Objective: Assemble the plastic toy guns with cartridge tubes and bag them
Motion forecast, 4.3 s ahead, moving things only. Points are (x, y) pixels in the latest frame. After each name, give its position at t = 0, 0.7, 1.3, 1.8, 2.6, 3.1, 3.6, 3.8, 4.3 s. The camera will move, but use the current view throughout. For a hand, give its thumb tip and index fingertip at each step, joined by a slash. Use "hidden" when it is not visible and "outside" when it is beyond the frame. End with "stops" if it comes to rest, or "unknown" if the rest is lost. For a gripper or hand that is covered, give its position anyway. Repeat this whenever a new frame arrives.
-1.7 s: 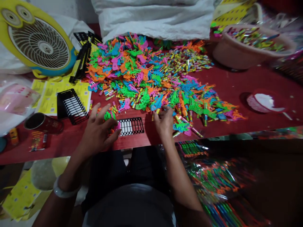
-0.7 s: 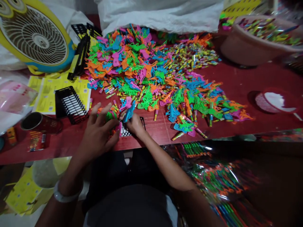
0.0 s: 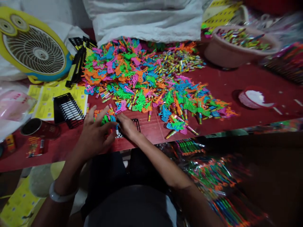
green plastic toy gun: hidden (132, 130) (133, 131) (126, 129) (122, 130) hidden hidden hidden hidden
left hand: (113, 131)/(118, 126) (114, 128)/(116, 126) (113, 128)/(117, 126) (114, 128)/(117, 125) (115, 130)/(121, 117) (122, 132)/(121, 128) (124, 134)/(120, 121) (127, 137)/(123, 124) (120, 130)/(121, 129)
right hand: (119, 123)/(115, 120) (126, 132)/(127, 135) (121, 135)/(121, 141) (118, 134)/(118, 135) (122, 137)/(119, 136) (119, 138)/(116, 137) unknown

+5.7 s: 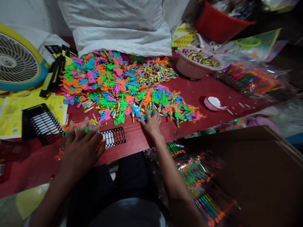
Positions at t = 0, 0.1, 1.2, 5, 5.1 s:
blue plastic toy gun: (137, 111) (137, 111) (106, 126) hidden hidden
left hand: (103, 141)/(102, 142) (104, 141)/(102, 141) (102, 142)/(103, 141) (107, 140)/(103, 135) (107, 139)/(103, 135)
right hand: (139, 120)/(145, 109) (139, 119)/(145, 107) (97, 129)/(96, 127) (129, 129)/(125, 129) (139, 121)/(134, 121)

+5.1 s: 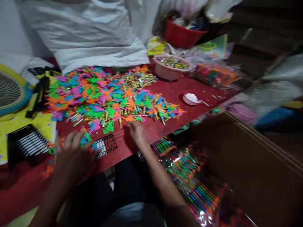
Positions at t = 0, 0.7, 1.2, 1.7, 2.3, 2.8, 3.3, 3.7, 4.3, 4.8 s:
pink plastic toy gun: hidden hidden hidden hidden hidden (110, 139) (104, 144) (107, 141) (104, 148) hidden
left hand: (97, 148)/(93, 145) (94, 150)/(94, 142) (98, 151)/(96, 133) (98, 154)/(99, 138) (99, 154)/(98, 136) (93, 149)/(99, 136) (94, 150)/(99, 135) (93, 150)/(97, 133) (97, 152)/(102, 139) (98, 152)/(99, 144)
right hand: (127, 126)/(124, 127) (102, 137)/(100, 135) unknown

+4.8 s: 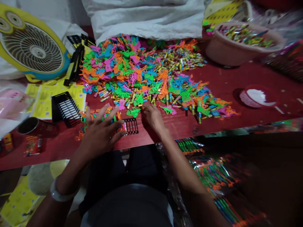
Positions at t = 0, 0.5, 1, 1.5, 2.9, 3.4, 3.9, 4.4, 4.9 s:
green plastic toy gun: (167, 110) (167, 110) (155, 110) (143, 108) (128, 111) (127, 116) hidden hidden hidden
left hand: (124, 131)/(124, 123) (123, 131)/(124, 123) (126, 124)/(131, 111) (124, 124)/(129, 113) (126, 127)/(129, 110) (127, 127)/(128, 109) (126, 125)/(130, 116) (125, 123)/(130, 112) (127, 124)/(131, 112)
right hand: (148, 110)/(143, 105) (172, 110)/(168, 108) (145, 118)/(148, 117) (133, 117)/(135, 116) (120, 119)/(118, 116) (120, 121)/(117, 120) unknown

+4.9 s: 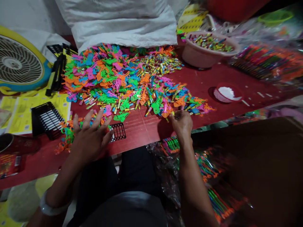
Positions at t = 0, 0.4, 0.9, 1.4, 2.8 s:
pink plastic toy gun: (166, 106) (158, 111) (119, 128) (118, 131) hidden
left hand: (112, 131)/(115, 119) (113, 132)/(114, 119) (113, 134)/(114, 119) (113, 135)/(110, 116) (115, 138)/(115, 121)
right hand: (170, 116)/(174, 116) (150, 121)/(152, 121) (115, 138)/(113, 136) (116, 141)/(112, 138) (108, 139)/(102, 137)

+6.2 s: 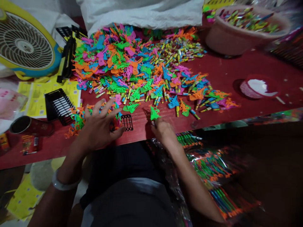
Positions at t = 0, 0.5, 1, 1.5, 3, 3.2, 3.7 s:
green plastic toy gun: (154, 113) (130, 118) (125, 120) hidden hidden hidden hidden
left hand: (123, 128)/(122, 110) (124, 128)/(122, 108) (123, 130)/(126, 111) (128, 121)/(126, 122) (127, 120)/(126, 123) (126, 120)/(126, 123) (126, 120)/(124, 124)
right hand: (151, 125)/(153, 123) (124, 128)/(123, 130) (124, 129)/(120, 127) (124, 130)/(122, 130) (124, 129)/(120, 129) (125, 130)/(118, 124) (152, 104)/(151, 103)

